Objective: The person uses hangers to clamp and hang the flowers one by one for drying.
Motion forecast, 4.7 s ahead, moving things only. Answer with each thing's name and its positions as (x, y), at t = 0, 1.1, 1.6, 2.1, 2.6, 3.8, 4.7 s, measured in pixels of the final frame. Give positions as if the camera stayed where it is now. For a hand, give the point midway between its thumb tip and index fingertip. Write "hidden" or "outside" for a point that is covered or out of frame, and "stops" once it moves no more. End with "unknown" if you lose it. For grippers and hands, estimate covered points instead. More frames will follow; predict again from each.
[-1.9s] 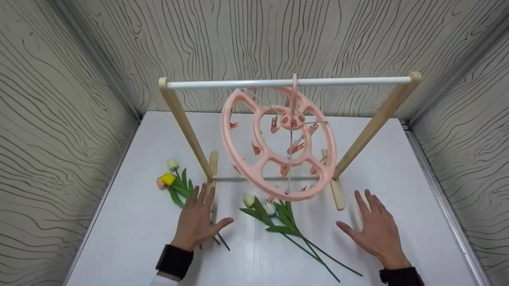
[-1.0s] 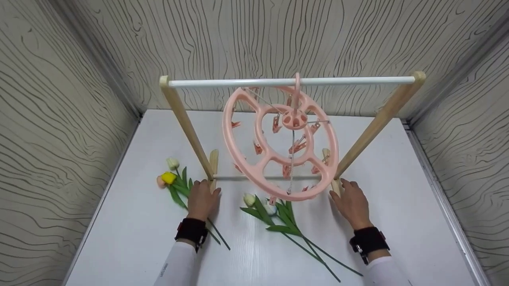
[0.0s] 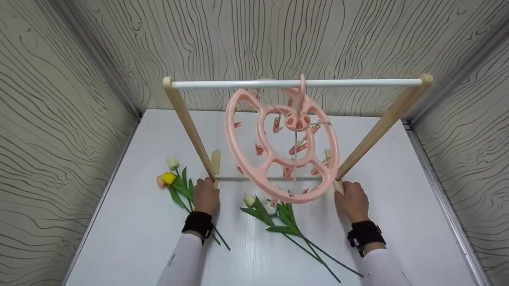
wooden rack with white rail: (290, 83) (301, 90) stops
pink round clip hanger: (284, 143) (290, 148) stops
left hand: (222, 193) (225, 197) (225, 197) (226, 199) (237, 202) (260, 228) (278, 231)
right hand: (344, 197) (350, 203) (350, 205) (354, 207) (344, 217) (316, 253) (320, 248)

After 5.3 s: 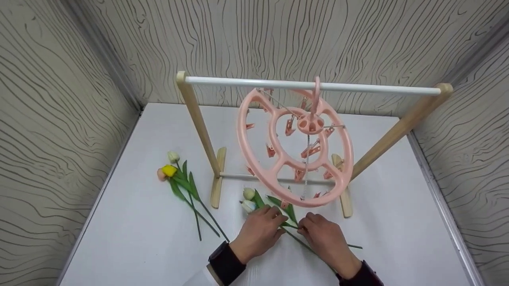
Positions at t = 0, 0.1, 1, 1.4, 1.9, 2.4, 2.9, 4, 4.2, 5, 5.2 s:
blue-white tulip: (296, 227) (293, 228) (288, 228) (285, 227) (285, 228) (284, 233) (287, 235) (280, 233) (278, 234) (259, 229) (257, 226)
left hand: (291, 232) (290, 232) (286, 234) (282, 232) (289, 236) (295, 240) (298, 243) (305, 235) (304, 236) (270, 222) (264, 216)
right hand: (306, 237) (303, 238) (304, 238) (313, 237) (316, 236) (308, 234) (337, 220) (311, 222) (308, 224) (284, 216) (279, 210)

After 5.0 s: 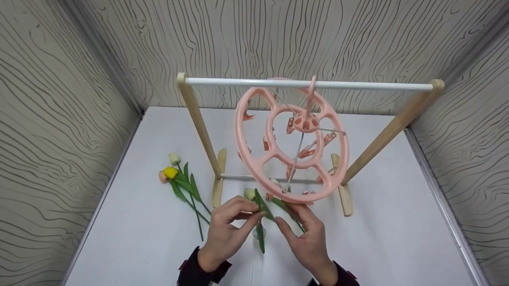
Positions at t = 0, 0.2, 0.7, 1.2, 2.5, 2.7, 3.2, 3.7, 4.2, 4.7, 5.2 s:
blue-white tulip: (259, 227) (257, 224) (254, 218) (256, 218) (274, 213) (274, 213) (274, 214) (271, 209) (264, 206) (261, 202) (258, 193)
left hand: (270, 220) (264, 214) (259, 206) (261, 205) (283, 205) (285, 205) (283, 202) (277, 199) (267, 195) (260, 192) (254, 188)
right hand: (284, 214) (279, 208) (277, 196) (278, 197) (284, 204) (285, 204) (284, 205) (287, 207) (288, 227) (297, 234) (308, 239)

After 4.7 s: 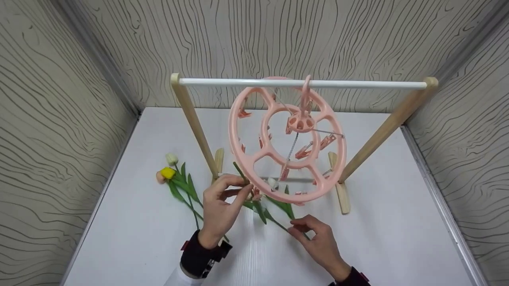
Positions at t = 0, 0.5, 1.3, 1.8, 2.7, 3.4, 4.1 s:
cream tulip: (282, 227) (282, 227) (283, 228) (282, 228) (285, 229) (282, 241) (283, 238)
left hand: (257, 191) (251, 188) (251, 187) (249, 195) (264, 226) (293, 247) (292, 244)
right hand: (294, 233) (306, 238) (305, 249) (304, 248) (317, 246) (311, 249) (312, 240)

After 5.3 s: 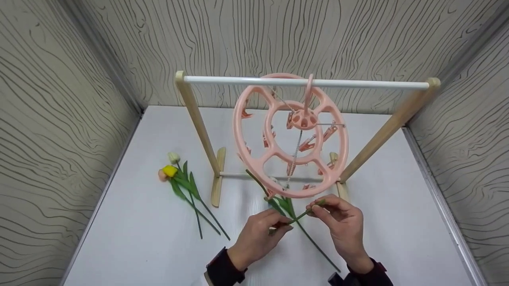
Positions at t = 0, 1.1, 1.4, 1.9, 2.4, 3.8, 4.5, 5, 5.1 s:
cream tulip: (282, 226) (281, 221) (273, 227) (261, 225) (254, 225) (252, 223) (255, 222) stops
left hand: (298, 233) (305, 223) (295, 222) (276, 218) (265, 218) (262, 216) (265, 215) stops
right hand: (320, 211) (311, 211) (312, 203) (303, 198) (315, 197) (355, 181) (320, 207) (304, 194) (301, 192)

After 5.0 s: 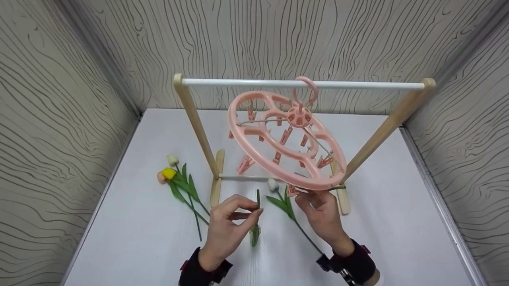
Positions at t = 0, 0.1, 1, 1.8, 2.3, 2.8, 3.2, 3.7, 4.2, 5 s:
cream tulip: (257, 223) (257, 223) (264, 211) (278, 205) (283, 205) (286, 206) (285, 207) (287, 207) (289, 206) (286, 201)
left hand: (267, 216) (267, 216) (273, 204) (288, 197) (292, 197) (294, 196) (296, 196) (297, 196) (297, 197) (289, 197)
right hand: (303, 195) (300, 193) (297, 191) (296, 193) (298, 193) (297, 198) (298, 197) (300, 198) (302, 199) (308, 219)

